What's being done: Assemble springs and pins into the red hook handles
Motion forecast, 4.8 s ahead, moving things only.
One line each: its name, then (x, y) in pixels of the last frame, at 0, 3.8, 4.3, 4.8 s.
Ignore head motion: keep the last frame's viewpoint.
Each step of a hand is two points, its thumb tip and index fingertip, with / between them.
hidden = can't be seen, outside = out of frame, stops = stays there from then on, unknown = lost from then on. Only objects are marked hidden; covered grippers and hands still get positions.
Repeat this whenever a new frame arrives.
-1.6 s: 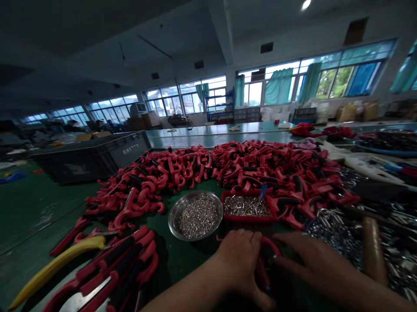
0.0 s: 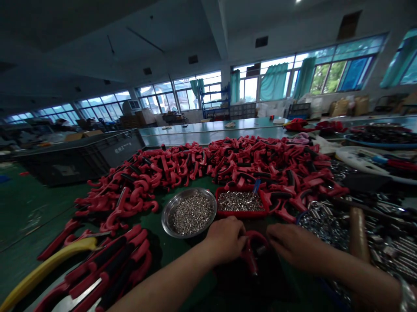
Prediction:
wooden-handled hammer: (358, 237) hidden (348, 250) (348, 250)
left hand: (247, 238)/(244, 236) (237, 269)/(250, 244) (238, 253)/(237, 261) (240, 248)/(236, 231)

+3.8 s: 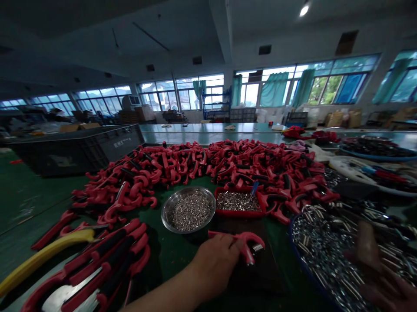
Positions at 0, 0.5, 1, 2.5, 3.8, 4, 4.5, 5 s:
red hook handle with spring: (241, 244) (247, 256) (247, 255) (248, 256) (248, 257) (248, 257) (247, 254) (249, 257)
blue-handled pointed tool: (255, 188) (255, 188) (255, 185) (275, 236) (276, 235) (272, 239) (267, 241) (278, 237)
left hand: (233, 264)/(246, 241) (235, 249)/(233, 257) (237, 244)/(233, 229) (234, 245)/(227, 226) (229, 243)/(227, 227) stops

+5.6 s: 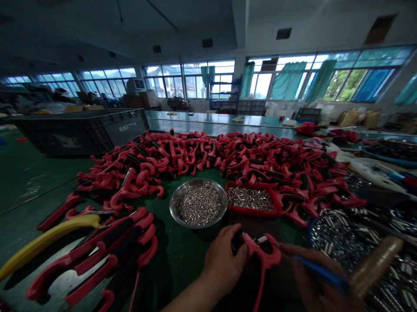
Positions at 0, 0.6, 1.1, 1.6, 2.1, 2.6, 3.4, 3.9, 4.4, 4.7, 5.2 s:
blue-handled pointed tool: (321, 272) (299, 233) (294, 191) (270, 185) stops
left hand: (244, 246)/(240, 225) (245, 247)/(240, 225) (245, 247)/(240, 225) (206, 209)/(205, 207) (203, 207)/(201, 207) (203, 204)/(203, 203) (248, 235)/(249, 235) (249, 244)/(251, 243) stops
right hand: (291, 265)/(285, 251) (284, 236)/(285, 235) (279, 196)/(282, 196) (250, 195)/(256, 200) (210, 205)/(211, 200) (209, 203)/(211, 201) (275, 227)/(271, 234) (274, 235)/(268, 224) (274, 235)/(269, 226) (276, 237)/(270, 230) (284, 246)/(265, 235)

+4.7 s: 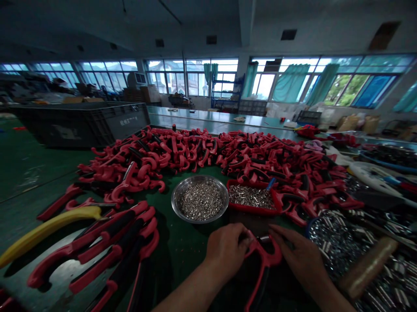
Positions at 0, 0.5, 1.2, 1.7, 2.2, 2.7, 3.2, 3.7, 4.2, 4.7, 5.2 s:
red hook handle with spring: (265, 257) (267, 258) (266, 258) (267, 261) (265, 256) (260, 254) (259, 251) (257, 249) (258, 250) (260, 254) (266, 264)
left hand: (249, 239)/(250, 238) (249, 241)/(252, 239) (268, 231)/(260, 240) (268, 229)/(263, 243) (262, 232)/(259, 235) (243, 228)/(234, 227) (236, 225)/(231, 224) (240, 231)/(236, 226) (250, 235)/(239, 233) (257, 227)/(249, 237) (263, 224)/(257, 233)
right hand: (276, 234)/(269, 227) (283, 243)/(264, 232) (268, 238)/(260, 234) (276, 245)/(266, 242) (280, 245)/(274, 242) (269, 251)/(261, 246) (268, 252)/(262, 245) (275, 257)/(256, 246) (277, 254)/(258, 249) (273, 254)/(267, 241) (267, 251)/(262, 249)

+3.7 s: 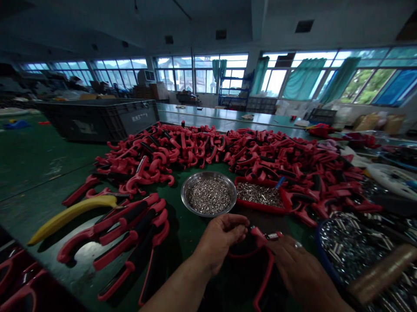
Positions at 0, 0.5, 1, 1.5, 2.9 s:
red hook handle with spring: (265, 245) (268, 247) (272, 251) (279, 262) (277, 254)
left hand: (250, 226)/(245, 221) (260, 230)/(248, 228) (267, 223)/(258, 232) (273, 221)/(266, 229) (263, 238)/(267, 240)
right hand: (285, 253)/(265, 242) (287, 252)/(267, 245) (282, 251)/(276, 238) (277, 247)/(271, 244) (299, 272)/(282, 260)

